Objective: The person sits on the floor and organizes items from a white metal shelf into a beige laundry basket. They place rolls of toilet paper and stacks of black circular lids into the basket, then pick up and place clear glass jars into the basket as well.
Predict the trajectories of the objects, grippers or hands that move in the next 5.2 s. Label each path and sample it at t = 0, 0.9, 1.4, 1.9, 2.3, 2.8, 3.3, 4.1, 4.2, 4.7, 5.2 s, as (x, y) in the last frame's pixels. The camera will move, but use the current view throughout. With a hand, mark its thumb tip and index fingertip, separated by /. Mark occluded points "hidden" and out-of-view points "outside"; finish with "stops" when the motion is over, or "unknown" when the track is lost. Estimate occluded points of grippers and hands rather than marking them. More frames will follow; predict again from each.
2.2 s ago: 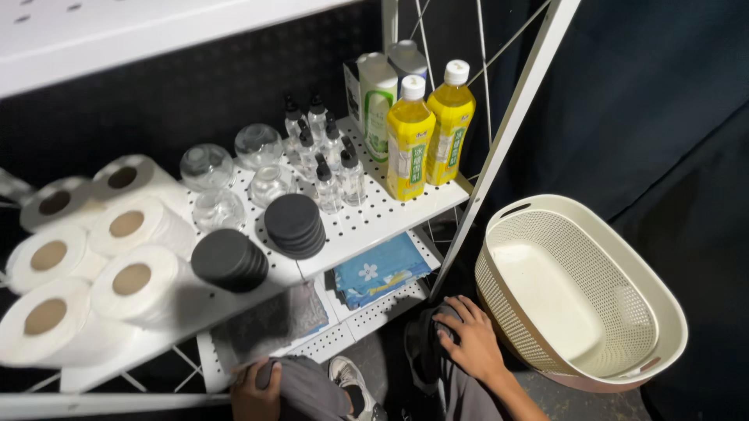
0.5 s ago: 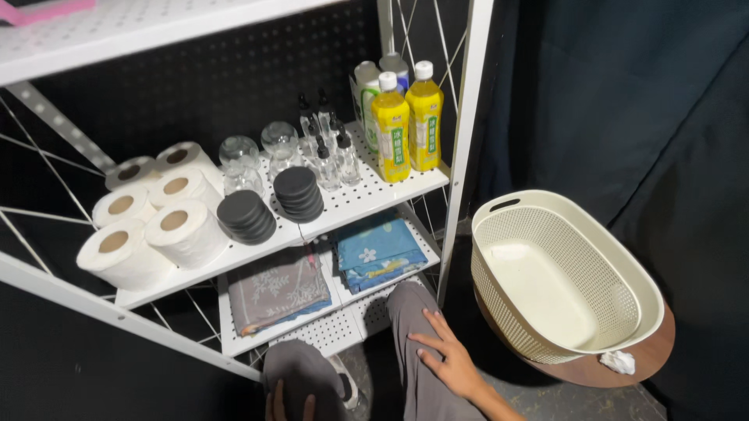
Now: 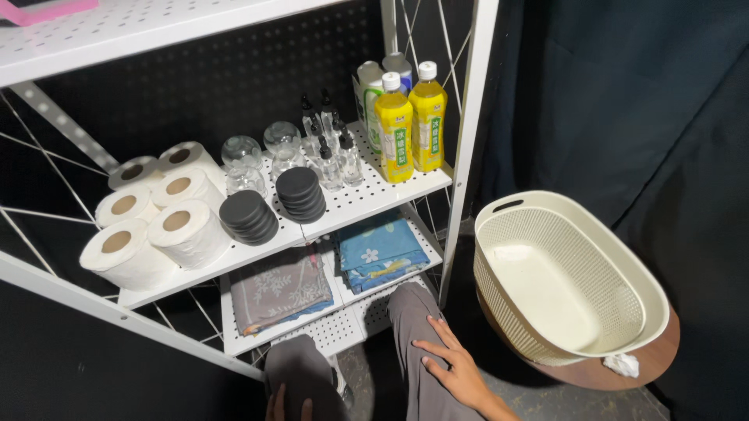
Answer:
white toilet paper roll: (187, 234) (187, 234) (187, 234) (187, 234) (187, 234) (187, 234) (187, 234) (187, 234) (187, 234) (168, 230) (153, 231)
left hand: (311, 402)/(301, 392) (329, 393)/(303, 380) (338, 387)/(314, 372) unknown
right hand: (425, 356)/(413, 342) (423, 365)/(410, 352) (436, 362)/(427, 349) (441, 364)/(432, 350) (407, 349)/(400, 318) (388, 316)/(386, 311) (393, 311)/(403, 307) (412, 297)/(418, 300) (395, 304)/(401, 306) (200, 256)/(183, 217) (188, 246)/(176, 222)

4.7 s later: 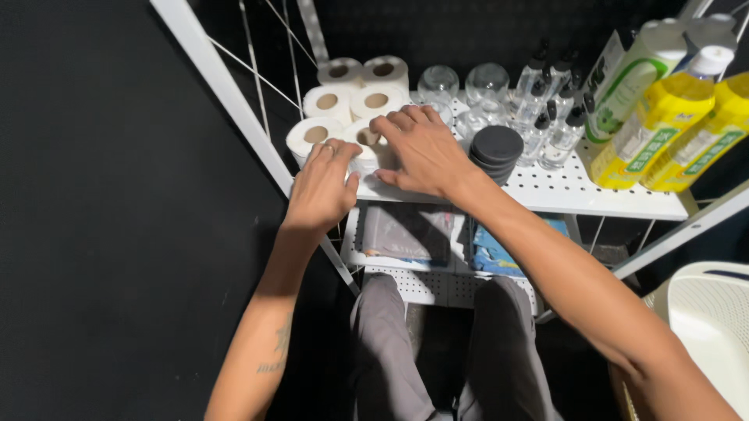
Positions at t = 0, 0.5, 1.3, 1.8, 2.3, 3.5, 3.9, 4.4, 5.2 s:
white toilet paper roll: (369, 145) (364, 143) outside (744, 343) (730, 342) (733, 334) stops
white toilet paper roll: (311, 140) (311, 140) hidden hidden hidden (318, 138) (313, 149) (384, 236) (740, 314)
left hand: (358, 176)/(360, 157) (358, 172)/(352, 114) (726, 352)/outside (709, 339)/(717, 343) (701, 333)/(701, 333) (339, 156)/(320, 116) (331, 161)/(275, 132) (407, 262)/(344, 205) (724, 338)/(734, 320)
right hand: (379, 178)/(380, 136) (378, 165)/(376, 139) outside (730, 369)/(747, 355) (733, 366)/(739, 339) (357, 173)/(350, 125) (318, 175)/(335, 133) (402, 266)/(414, 222) (734, 347)/outside

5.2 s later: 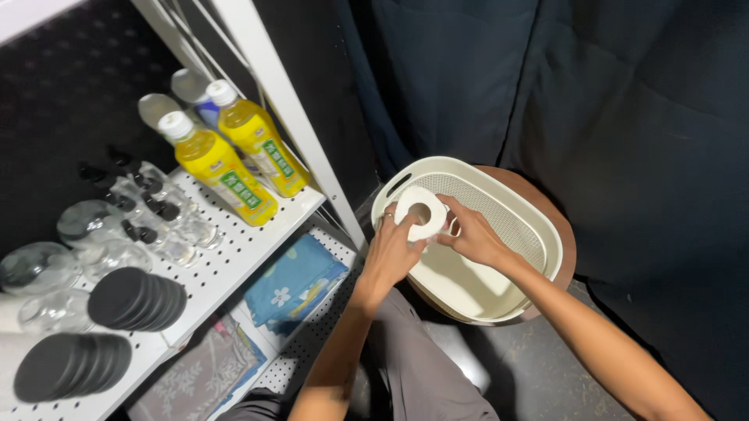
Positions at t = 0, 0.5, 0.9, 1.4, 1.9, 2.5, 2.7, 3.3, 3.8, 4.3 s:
white toilet paper roll: (420, 216) (408, 239) (416, 232) stops
white toilet paper roll: outside outside outside outside outside (2, 344) outside (64, 301) (411, 205) (456, 194)
left hand: (424, 242)/(419, 226) (409, 252)/(408, 247) (413, 242)/(412, 226) (389, 223)/(396, 205) (114, 335)/(89, 302) (19, 369)/outside (1, 371)/outside (121, 334)/(47, 295) (405, 239)/(403, 208) (447, 215)/(451, 196)
right hand: (433, 240)/(429, 199) (418, 249)/(416, 225) (422, 244)/(421, 228) (391, 208)/(382, 197) (65, 330)/(18, 322) (37, 350)/(4, 333) (20, 354)/outside (106, 336)/(31, 253) (420, 234)/(403, 161) (462, 216)/(449, 176)

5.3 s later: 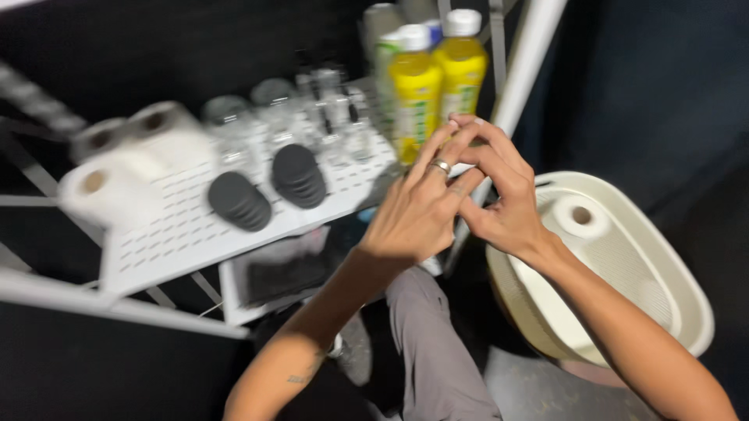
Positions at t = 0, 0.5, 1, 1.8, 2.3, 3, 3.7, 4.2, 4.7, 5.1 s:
white toilet paper roll: (108, 192) (108, 192) (123, 191) (351, 258) (528, 288) (540, 241) (541, 213) stops
white toilet paper roll: (167, 134) (167, 134) (167, 134) (167, 134) (167, 134) (167, 134) (167, 134) (167, 134) (162, 107) (182, 108)
left hand: (443, 190)/(478, 168) (147, 213)/(138, 171) (152, 222)/(113, 192) (353, 314)/(350, 233) (513, 324)/(555, 249) (524, 257)/(539, 233) (546, 245)/(550, 226) (320, 191)/(324, 184) (168, 128)/(153, 97) (189, 130)/(178, 102)
right hand: (434, 180)/(441, 155) (154, 203)/(110, 163) (147, 212)/(129, 190) (352, 313)/(352, 184) (516, 331)/(558, 265) (541, 263)/(556, 231) (547, 246)/(552, 231) (323, 192)/(326, 182) (185, 131)/(162, 99) (197, 129)/(190, 112)

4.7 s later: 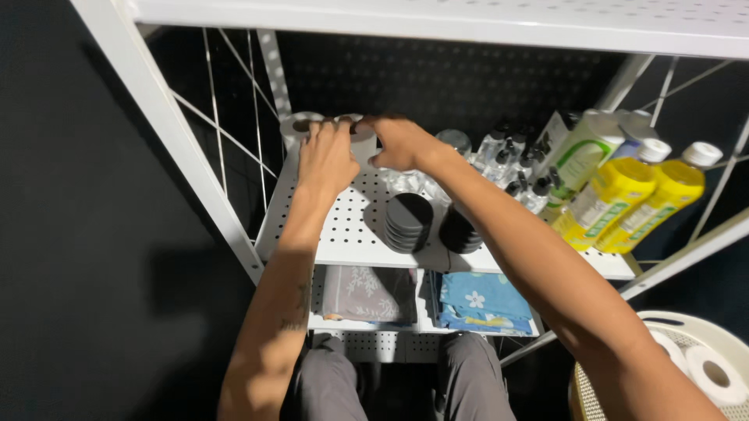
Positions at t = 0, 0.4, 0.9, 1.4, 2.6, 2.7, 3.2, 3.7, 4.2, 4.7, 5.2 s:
white toilet paper roll: (355, 133) (356, 136) (374, 126) (631, 299) outside outside (745, 353) stops
white toilet paper roll: (300, 129) (300, 129) (300, 129) (300, 129) (300, 129) (300, 129) (300, 129) (300, 129) (300, 142) (294, 135) (582, 232)
left hand: (347, 151)/(348, 122) (350, 155)/(351, 129) (384, 157)/(376, 108) (630, 363)/(678, 264) (721, 376)/outside (722, 380)/outside (732, 369)/outside (358, 207)/(329, 150) (316, 178)/(265, 144) (327, 155)/(267, 109) (590, 306)/(578, 176)
right hand: (366, 159)/(356, 127) (357, 156)/(355, 140) (381, 154)/(376, 116) (648, 357)/(657, 254) (746, 389)/outside outside (726, 351)/outside (351, 185)/(334, 131) (303, 160)/(318, 105) (298, 169)/(292, 107) (582, 290)/(582, 181)

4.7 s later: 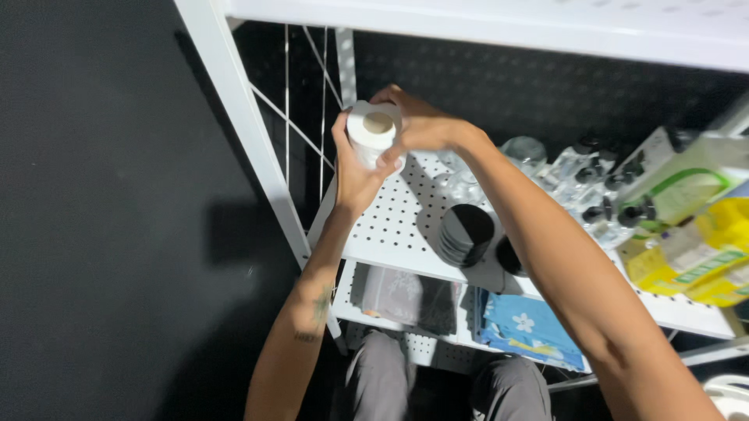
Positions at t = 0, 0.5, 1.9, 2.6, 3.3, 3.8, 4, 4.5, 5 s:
white toilet paper roll: (374, 133) (714, 295) outside outside stops
black circular lid: (468, 226) (468, 226) (468, 226) (468, 226) (446, 224) (459, 224) (492, 272) outside outside
left hand: (404, 157)/(352, 105) (707, 381)/(718, 227) outside outside (443, 230)/(442, 200) (449, 232)/(453, 206) (488, 273)/(485, 231) outside outside
right hand: (375, 169)/(376, 104) (695, 358)/(716, 230) outside outside (448, 248)/(466, 212) (449, 251)/(466, 213) (479, 312)/(498, 269) outside outside

